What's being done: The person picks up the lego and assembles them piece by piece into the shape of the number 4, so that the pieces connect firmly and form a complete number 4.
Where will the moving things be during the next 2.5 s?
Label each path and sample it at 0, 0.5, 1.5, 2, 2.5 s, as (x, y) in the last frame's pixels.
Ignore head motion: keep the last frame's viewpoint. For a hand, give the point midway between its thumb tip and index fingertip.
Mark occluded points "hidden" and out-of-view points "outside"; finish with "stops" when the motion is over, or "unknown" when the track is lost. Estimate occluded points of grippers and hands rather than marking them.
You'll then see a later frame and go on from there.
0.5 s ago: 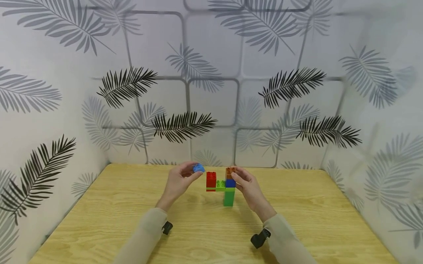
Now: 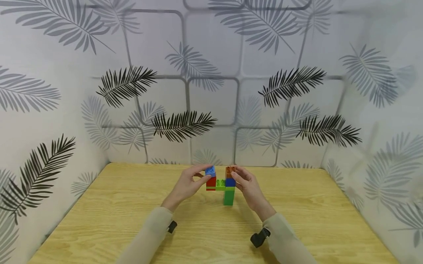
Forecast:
left hand: (213, 168) (215, 172) (211, 165) (209, 170) (207, 177)
right hand: (231, 166) (231, 166) (231, 171) (228, 175) (226, 181)

